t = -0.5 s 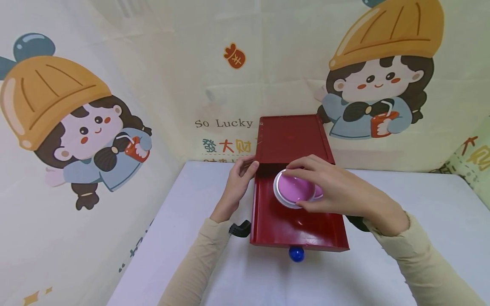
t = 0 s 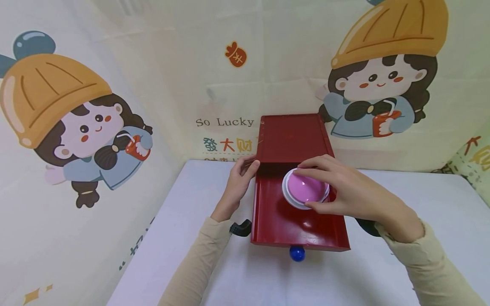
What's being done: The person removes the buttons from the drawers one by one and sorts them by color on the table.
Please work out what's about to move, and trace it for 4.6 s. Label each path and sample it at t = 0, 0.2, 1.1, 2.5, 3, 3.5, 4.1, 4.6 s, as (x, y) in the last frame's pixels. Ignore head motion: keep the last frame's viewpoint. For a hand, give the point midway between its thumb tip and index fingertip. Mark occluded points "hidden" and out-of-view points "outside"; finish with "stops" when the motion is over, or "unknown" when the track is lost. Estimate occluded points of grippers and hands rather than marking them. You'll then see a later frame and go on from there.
pink dome button with white base: (305, 188) (309, 187) (330, 187) (356, 191) (364, 193) (367, 197) (362, 203) (360, 207)
right hand: (303, 195) (310, 195) (333, 195) (359, 197) (366, 197) (369, 201) (364, 207) (362, 209)

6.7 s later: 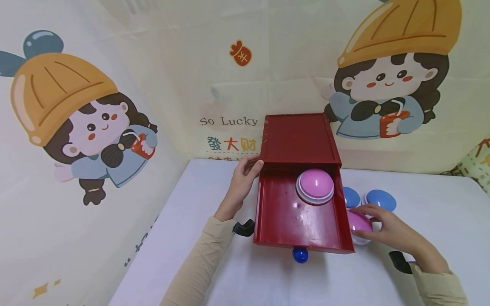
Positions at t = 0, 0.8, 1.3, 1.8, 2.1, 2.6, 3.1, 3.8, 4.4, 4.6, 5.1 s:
right hand: (355, 225) (351, 225) (351, 227) (350, 229) (351, 229) (353, 227) (356, 216) (354, 211) (353, 205) (352, 202) (343, 199)

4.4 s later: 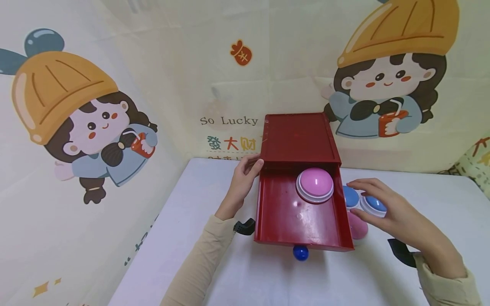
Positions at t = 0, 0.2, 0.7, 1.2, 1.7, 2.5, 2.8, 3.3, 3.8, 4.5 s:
right hand: (352, 203) (352, 201) (343, 197) (334, 193) (323, 190) (313, 192) stops

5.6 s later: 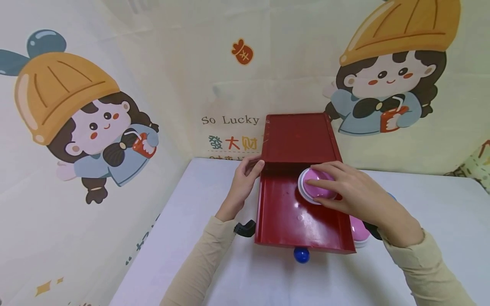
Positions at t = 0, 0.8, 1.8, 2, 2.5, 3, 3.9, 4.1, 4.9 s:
pink dome button with white base: (318, 185) (323, 184) (340, 181) (343, 182) (353, 182) (363, 184) (378, 192) (381, 194) (394, 210)
right hand: (314, 197) (322, 201) (337, 198) (341, 198) (351, 199) (362, 200) (372, 206) (377, 207) (391, 218)

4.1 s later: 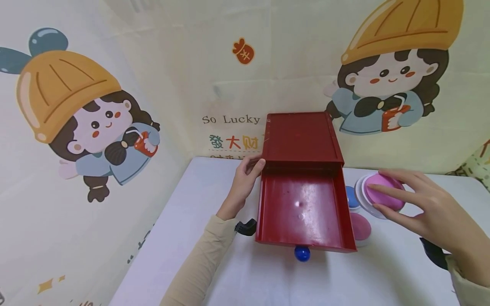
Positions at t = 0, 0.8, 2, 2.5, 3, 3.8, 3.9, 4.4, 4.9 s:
pink dome button with white base: (381, 193) (395, 208) (397, 221) (398, 225) (398, 229) (395, 232) stops
right hand: (377, 206) (392, 216) (396, 228) (394, 230) (393, 232) (389, 236) (388, 236) (387, 236) (390, 233)

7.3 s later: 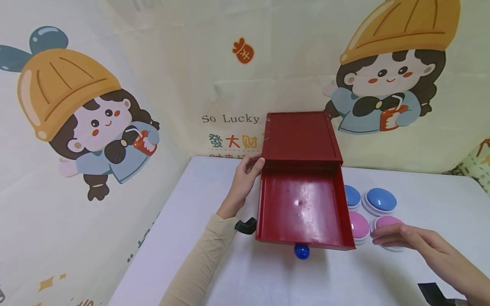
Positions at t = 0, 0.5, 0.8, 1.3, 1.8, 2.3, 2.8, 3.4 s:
right hand: (388, 230) (374, 242) (368, 247) (354, 257) (341, 257) (327, 257) (316, 255) (311, 249)

